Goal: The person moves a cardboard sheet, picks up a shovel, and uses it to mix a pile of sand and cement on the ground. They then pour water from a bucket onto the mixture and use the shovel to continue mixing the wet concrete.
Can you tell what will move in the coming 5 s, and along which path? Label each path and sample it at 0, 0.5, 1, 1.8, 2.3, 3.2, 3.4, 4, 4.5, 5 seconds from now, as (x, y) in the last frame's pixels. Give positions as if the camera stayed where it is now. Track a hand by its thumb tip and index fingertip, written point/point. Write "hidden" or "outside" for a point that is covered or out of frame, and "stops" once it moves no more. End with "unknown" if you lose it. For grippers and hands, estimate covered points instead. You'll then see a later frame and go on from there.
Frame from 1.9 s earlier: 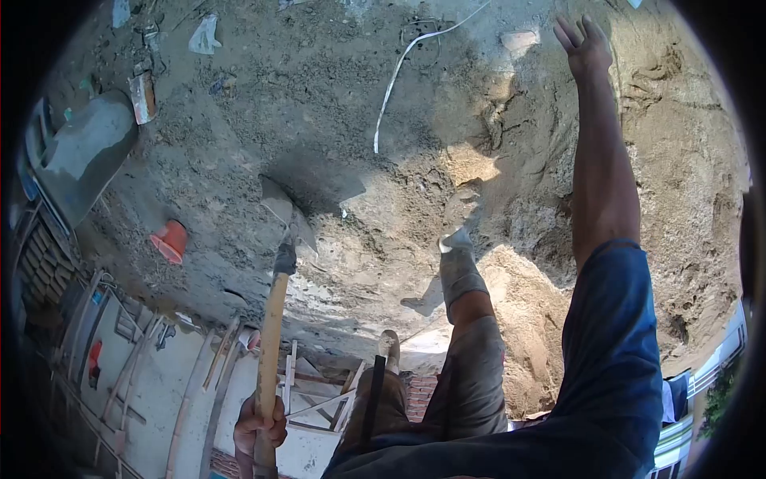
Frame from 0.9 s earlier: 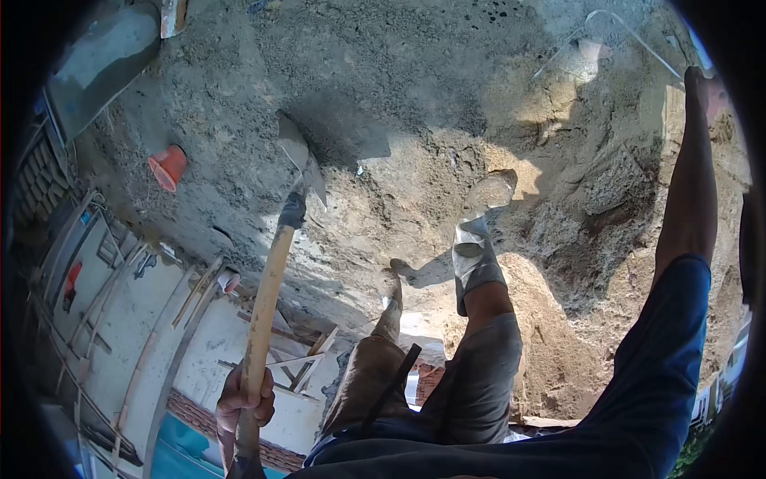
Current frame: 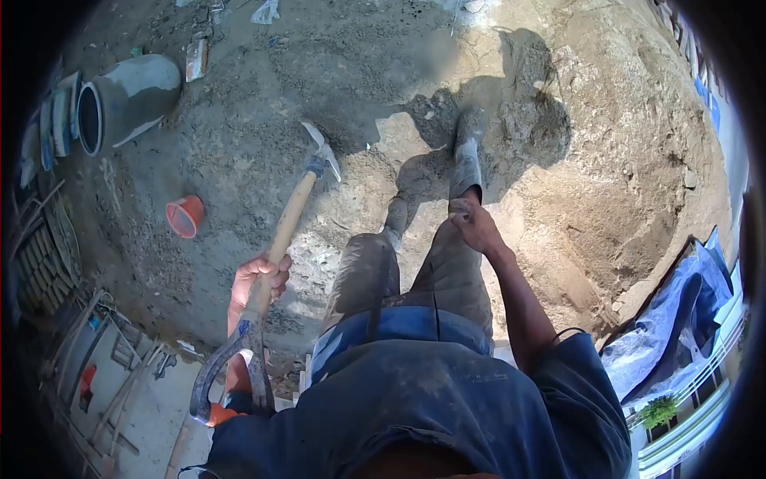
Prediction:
wooden-shaft shovel with blue D-grip: (287, 228) (373, 256) (417, 314) (451, 358) (459, 346) (425, 322) (433, 317) (467, 298) (464, 302) (464, 324)
left hand: (267, 259)/(286, 249) (382, 244)/(384, 246) (415, 282)/(413, 280) (456, 341)/(452, 345) (467, 327)/(462, 329) (393, 271)/(390, 276) (424, 285)/(422, 288) (475, 282)/(472, 281) (457, 267)/(452, 271) (470, 302)/(467, 302)
right hand: (452, 212)/(453, 199) (435, 449)/(455, 398) (447, 378)/(447, 376) (455, 432)/(454, 433) (475, 421)/(475, 424) (465, 380)/(467, 387) (462, 388)/(464, 392) (479, 390)/(479, 391) (498, 388)/(497, 389) (476, 408)/(476, 408)

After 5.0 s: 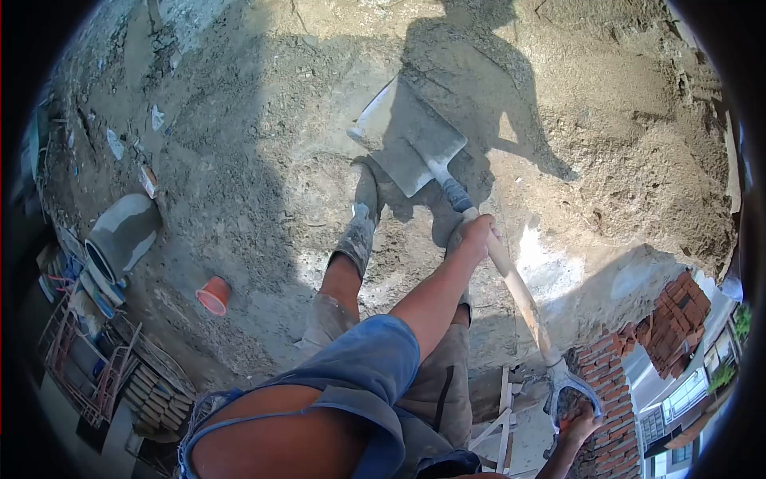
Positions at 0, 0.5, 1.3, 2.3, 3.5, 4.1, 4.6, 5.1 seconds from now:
wooden-shaft shovel with blue D-grip: (498, 254) (411, 112) (500, 225) (403, 135) (413, 131) (241, 265) (368, 204) (390, 184)
left hand: (490, 213)/(487, 215) (405, 88)/(401, 92) (489, 186)/(487, 188) (393, 106)/(392, 111) (389, 112)/(389, 119) (256, 254)/(256, 260) (349, 184)/(352, 192) (383, 163)/(385, 170)
right hand: (589, 395)/(590, 396) (608, 246)/(612, 254) (609, 384)/(612, 384) (681, 334)/(691, 326) (713, 145)/(720, 145) (244, 248)/(235, 249) (623, 197)/(634, 197) (642, 149)/(645, 155)

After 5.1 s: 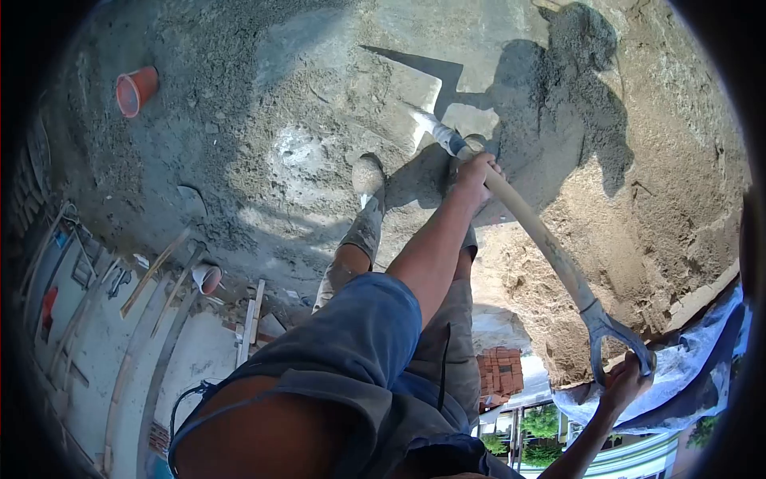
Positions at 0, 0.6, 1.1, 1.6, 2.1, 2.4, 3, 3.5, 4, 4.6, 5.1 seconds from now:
wooden-shaft shovel with blue D-grip: (503, 190) (378, 212) (547, 239) (300, 295) (364, 318) (480, 315) (464, 298) (460, 309) (515, 288) (485, 315) (454, 307)
left hand: (491, 152)/(487, 157) (344, 169)/(343, 177) (539, 206)/(534, 205) (285, 241)/(287, 247) (341, 276)/(341, 279) (483, 288)/(479, 291) (464, 265)/(463, 266) (456, 280)/(454, 285) (515, 260)/(512, 261) (484, 286)/(481, 288) (453, 277)/(451, 279)
right hand: (631, 352)/(630, 355) (557, 322)/(564, 329) (639, 387)/(637, 394) (417, 403)/(419, 407) (484, 395)/(488, 395) (534, 400)/(534, 404) (519, 392)/(521, 394) (525, 393)/(526, 395) (561, 386)/(563, 389) (542, 401)/(544, 401) (521, 391)/(523, 392)

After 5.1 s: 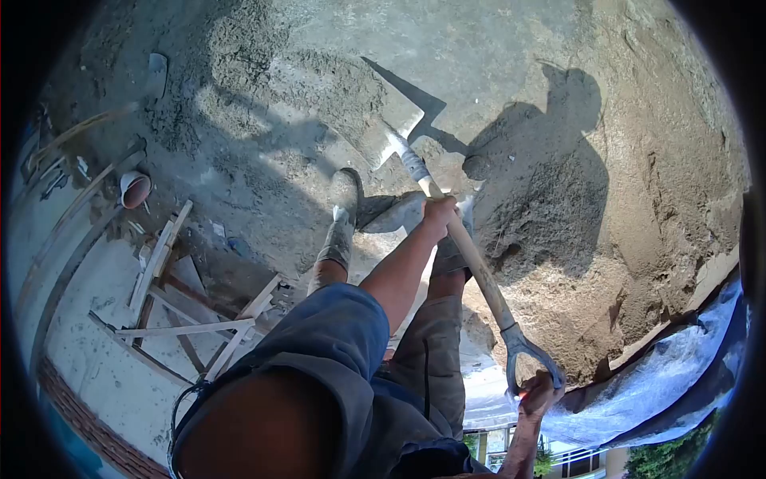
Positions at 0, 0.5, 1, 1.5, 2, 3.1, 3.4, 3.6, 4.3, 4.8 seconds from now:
wooden-shaft shovel with blue D-grip: (456, 230) (356, 195) (533, 303) (344, 226) (251, 209) (400, 355) (336, 302) (279, 279) (283, 280) (231, 267)
left hand: (454, 195)/(450, 198) (321, 132)/(324, 137) (539, 274)/(533, 275) (346, 179)/(345, 183) (249, 160)/(256, 165) (410, 333)/(406, 333) (349, 277)/(345, 279) (295, 230)/(292, 235) (292, 257)/(291, 260) (236, 248)/(232, 245)
right hand: (547, 372)/(549, 373) (453, 368)/(461, 361) (579, 440)/(580, 446) (437, 357)/(440, 363) (344, 370)/(344, 359) (416, 448)/(414, 452) (367, 404)/(364, 411) (318, 384)/(322, 385) (329, 384)/(326, 388) (292, 358)/(293, 361)

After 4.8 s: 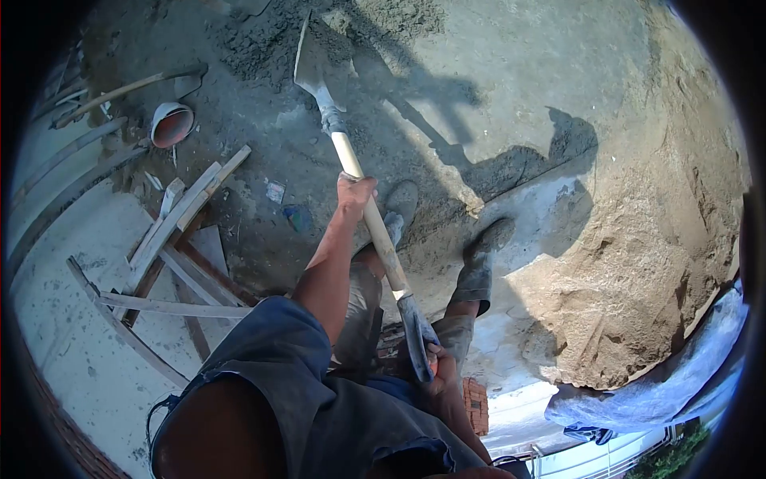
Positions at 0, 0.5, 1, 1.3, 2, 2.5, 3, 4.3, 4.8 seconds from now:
wooden-shaft shovel with blue D-grip: (364, 201) (396, 212) (603, 123) (654, 56) hidden hidden hidden hidden hidden
left hand: (373, 179)/(364, 177) (403, 174)/(396, 178) (550, 63)/(562, 84) outside unknown
right hand: (436, 344)/(438, 349) (530, 400)/(532, 404) (659, 321)/(663, 324) (716, 259)/(720, 264) unknown

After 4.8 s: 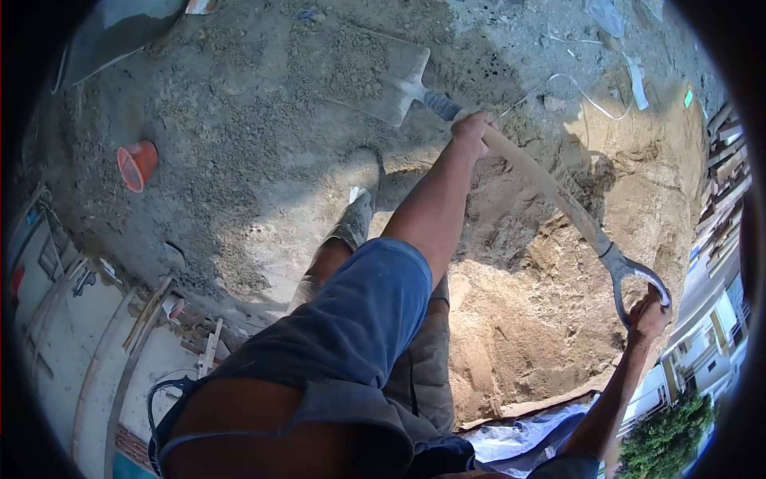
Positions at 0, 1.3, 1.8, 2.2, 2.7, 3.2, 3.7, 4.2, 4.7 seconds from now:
wooden-shaft shovel with blue D-grip: (503, 146) (337, 181) (358, 175) (354, 191) (337, 181) (357, 185) (383, 184) (431, 79) (574, 143)
small dark scrap: (305, 14) (305, 14) (305, 14) (305, 14) (325, 18) (382, 22) (569, 31) stops
left hand: (490, 111)/(485, 114) (280, 130)/(292, 141) (343, 147)/(340, 158) (347, 151)/(342, 159) (339, 152)/(338, 157) (350, 147)/(345, 153) (364, 134)/(359, 141) (395, 93)/(391, 99) (563, 89)/(556, 95)
right hand: (654, 283)/(650, 290) (640, 284)/(639, 292) (672, 344)/(662, 318) (513, 108)/(503, 95) (314, 31)/(310, 14) (363, 17)/(379, 2) (587, 169)/(564, 188) (728, 249)/(717, 230) (703, 349)/(697, 362)

